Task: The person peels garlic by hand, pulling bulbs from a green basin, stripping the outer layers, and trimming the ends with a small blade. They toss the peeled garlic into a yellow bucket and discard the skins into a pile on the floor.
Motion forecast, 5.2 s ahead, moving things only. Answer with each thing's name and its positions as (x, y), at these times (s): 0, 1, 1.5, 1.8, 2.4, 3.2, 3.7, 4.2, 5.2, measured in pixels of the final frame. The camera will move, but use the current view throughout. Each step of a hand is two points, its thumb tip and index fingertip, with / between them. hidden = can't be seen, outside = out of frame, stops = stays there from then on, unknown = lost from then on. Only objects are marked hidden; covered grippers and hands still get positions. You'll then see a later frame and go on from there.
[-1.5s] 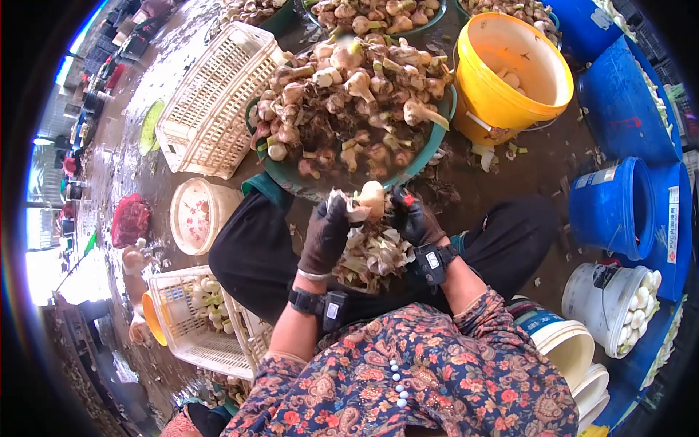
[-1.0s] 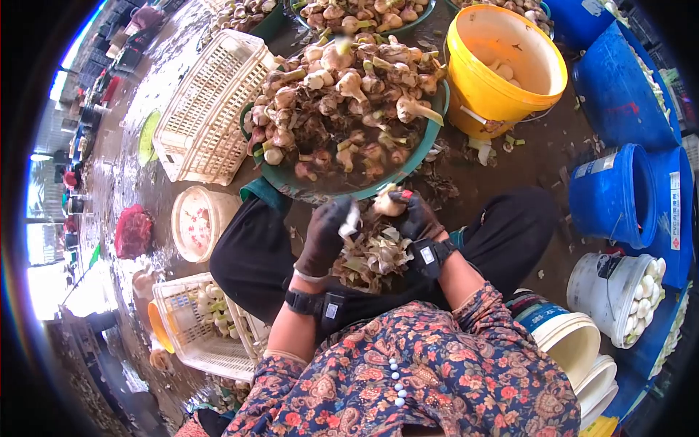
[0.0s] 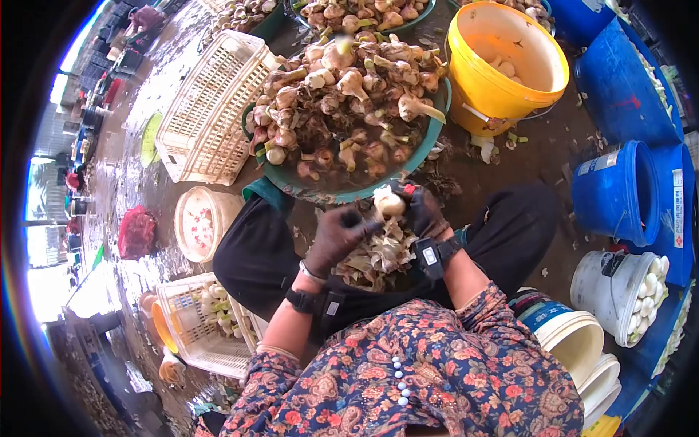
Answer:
small blade with red band: (407, 189) (403, 198) (403, 193) (396, 199) (407, 194) (414, 191) (443, 157) (379, 192) (408, 196)
garlic bulb: (389, 202) (391, 213) (388, 208) (386, 215) (390, 208) (392, 198) (413, 154) hidden hidden
garlic bulb: hidden hidden hidden hidden hidden hidden hidden (366, 182) (388, 204)
left hand: (381, 230)/(368, 227) (375, 216)/(372, 212) (377, 213)/(367, 210) (383, 224)/(375, 216) (383, 218)/(374, 203) (338, 256)/(338, 240) (355, 162)/(342, 159) (366, 189)/(363, 173) (380, 217)/(361, 182)
right hand: (390, 201)/(386, 192) (390, 201)/(381, 197) (390, 201)/(382, 193) (388, 200)/(380, 197) (383, 211)/(382, 198) (406, 189)/(391, 186) (438, 152)/(416, 150) (373, 187)/(382, 181) (403, 186)/(382, 197)

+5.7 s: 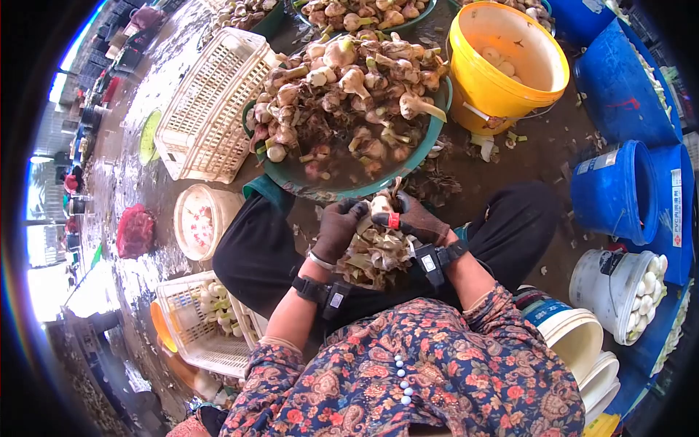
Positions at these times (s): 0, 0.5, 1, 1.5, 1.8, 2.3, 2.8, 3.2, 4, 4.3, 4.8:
small blade with red band: (390, 221) (385, 233) (422, 194) (403, 197) (422, 185) (466, 144) (391, 197) (405, 194) (405, 193) (433, 181) (471, 138)
garlic bulb: (380, 208) (361, 212) (401, 188) (381, 210) (399, 188) (513, 20) hidden hidden hidden hidden hidden
garlic bulb: hidden hidden hidden hidden hidden hidden (373, 195) (387, 202) (380, 204) (413, 187) (509, 8)
left hand: (365, 206)/(367, 206) (351, 208)/(352, 199) (330, 204)/(339, 203) (358, 202)/(364, 204) (326, 222)/(325, 219) (385, 169)/(376, 161) (382, 209)/(374, 182) (390, 211)/(378, 187) (353, 205)/(356, 196) (310, 228)/(323, 233) (386, 161)/(383, 149)
right hand: (379, 221)/(376, 204) (378, 225)/(374, 199) (407, 197)/(396, 194) (395, 193)/(380, 195) (410, 187)/(395, 189) (454, 129)/(433, 140) (383, 190)/(392, 193) (407, 183)/(382, 193) (390, 192)/(385, 190) (423, 176)/(408, 174) (468, 124)/(439, 125)

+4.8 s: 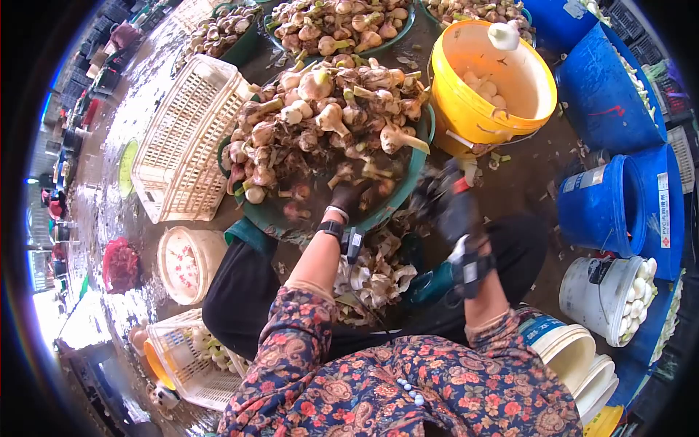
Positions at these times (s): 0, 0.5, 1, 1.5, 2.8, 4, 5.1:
small blade with red band: (460, 184) (388, 225) (398, 234) (393, 250) (392, 234) (384, 239) (379, 234)
garlic bulb: hidden (372, 227) (377, 240) (370, 246) (382, 255) (362, 253) hidden
left hand: (368, 198)/(365, 185) (380, 240)/(371, 229) (383, 261)/(367, 227) (355, 241)/(364, 242) (367, 247)/(368, 250) (370, 261)/(359, 246) (375, 255)/(366, 225)
right hand: (457, 169)/(426, 170) (380, 218)/(382, 224) (392, 223)/(374, 240) (377, 247)/(365, 232) (381, 232)/(376, 231) (377, 237)/(368, 240) (371, 229)/(371, 228)

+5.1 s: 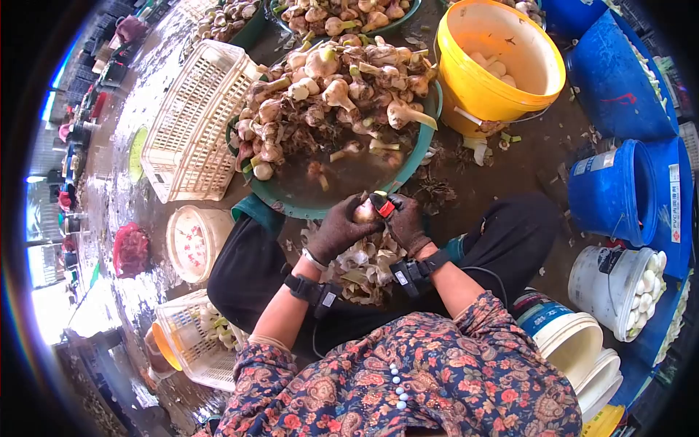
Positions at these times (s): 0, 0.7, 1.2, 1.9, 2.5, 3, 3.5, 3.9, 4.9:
small blade with red band: (384, 206) (392, 207) (382, 236) (391, 207) (386, 216) (392, 210) (375, 240) (404, 203) (414, 197)
garlic bulb: (366, 211) (377, 218) (366, 219) (373, 219) (363, 224) (364, 221) (371, 231) (384, 207) (382, 200)
left hand: (380, 227)/(371, 198) (376, 228)/(369, 207) (357, 228)/(355, 212) (379, 243)/(366, 219) (369, 234)/(367, 216) (369, 239)/(362, 204) (357, 229)/(359, 221) (376, 268)/(381, 268) (345, 230)/(337, 226)
right hand: (376, 201)/(376, 201) (379, 207)/(372, 215) (369, 233)/(367, 213) (380, 204)/(371, 205) (375, 211)/(372, 217) (381, 208)/(371, 224) (366, 243)/(364, 223) (393, 200)/(378, 200) (407, 190)/(393, 197)

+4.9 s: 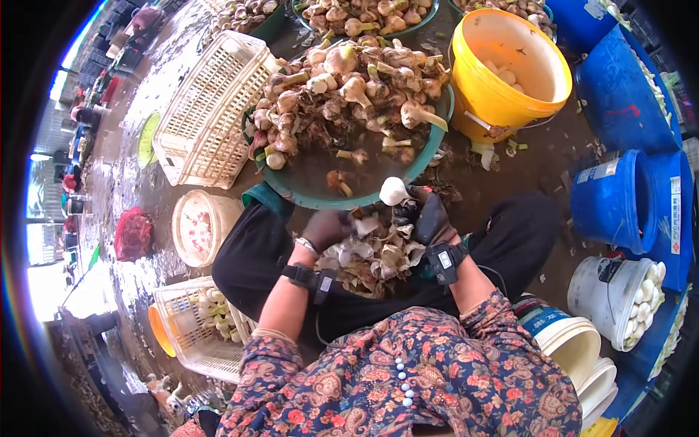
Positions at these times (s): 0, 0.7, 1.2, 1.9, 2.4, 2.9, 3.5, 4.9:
small blade with red band: (424, 190) (392, 190) (406, 197) (406, 220) (400, 204) (428, 191) (500, 141) (414, 199)
garlic bulb: (336, 180) (366, 176) (374, 202) (381, 212) (374, 213) (407, 196) (498, 61) hidden
garlic bulb: (357, 156) (357, 156) (357, 156) (357, 156) (357, 156) (357, 156) (354, 161) (385, 204)
left hand: (355, 221)/(346, 216) (370, 185)/(371, 176) (373, 202)/(375, 193) (364, 204)/(374, 199) (354, 213)/(361, 206) (281, 241)/(293, 224) (369, 168)/(354, 163) (393, 221)/(389, 195)
right hand: (418, 183)/(404, 189) (384, 181)/(388, 187) (398, 187)/(388, 196) (389, 218)/(379, 196) (389, 203)/(387, 199) (417, 192)/(406, 183) (500, 130)/(472, 118) (397, 198)/(387, 204)

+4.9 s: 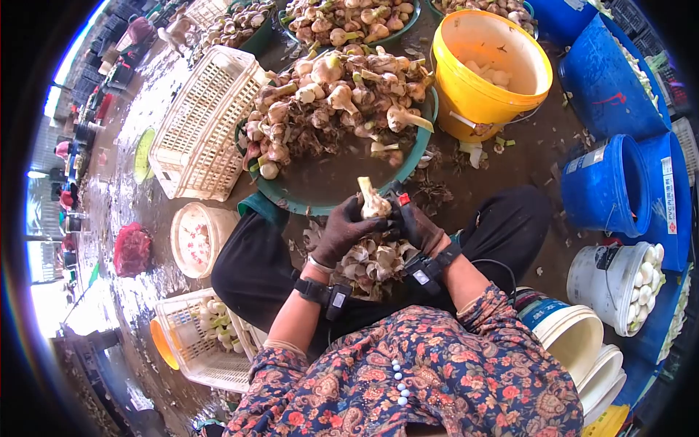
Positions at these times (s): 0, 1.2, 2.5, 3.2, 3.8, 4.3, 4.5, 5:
small blade with red band: (402, 198) (370, 238) (399, 193) (407, 189) (408, 185) (399, 196) (404, 194) (395, 210)
garlic bulb: (375, 204) (352, 219) hidden hidden hidden hidden hidden hidden
garlic bulb: hidden hidden hidden (376, 171) (384, 171) (374, 198) (387, 208) (366, 206)
left hand: (383, 220)/(377, 196) (342, 208)/(353, 206) (278, 142)/(283, 132) (372, 178)/(367, 173) (393, 180)/(388, 168) (382, 212)/(377, 193) (384, 217)/(368, 186) (364, 212)/(362, 194)
right hand: (385, 197)/(377, 205) (364, 230)/(359, 216) (392, 181)/(383, 197) (402, 179)/(397, 185) (402, 175)/(401, 184) (391, 190)/(383, 200) (387, 198)/(384, 209) (381, 207)/(371, 194)

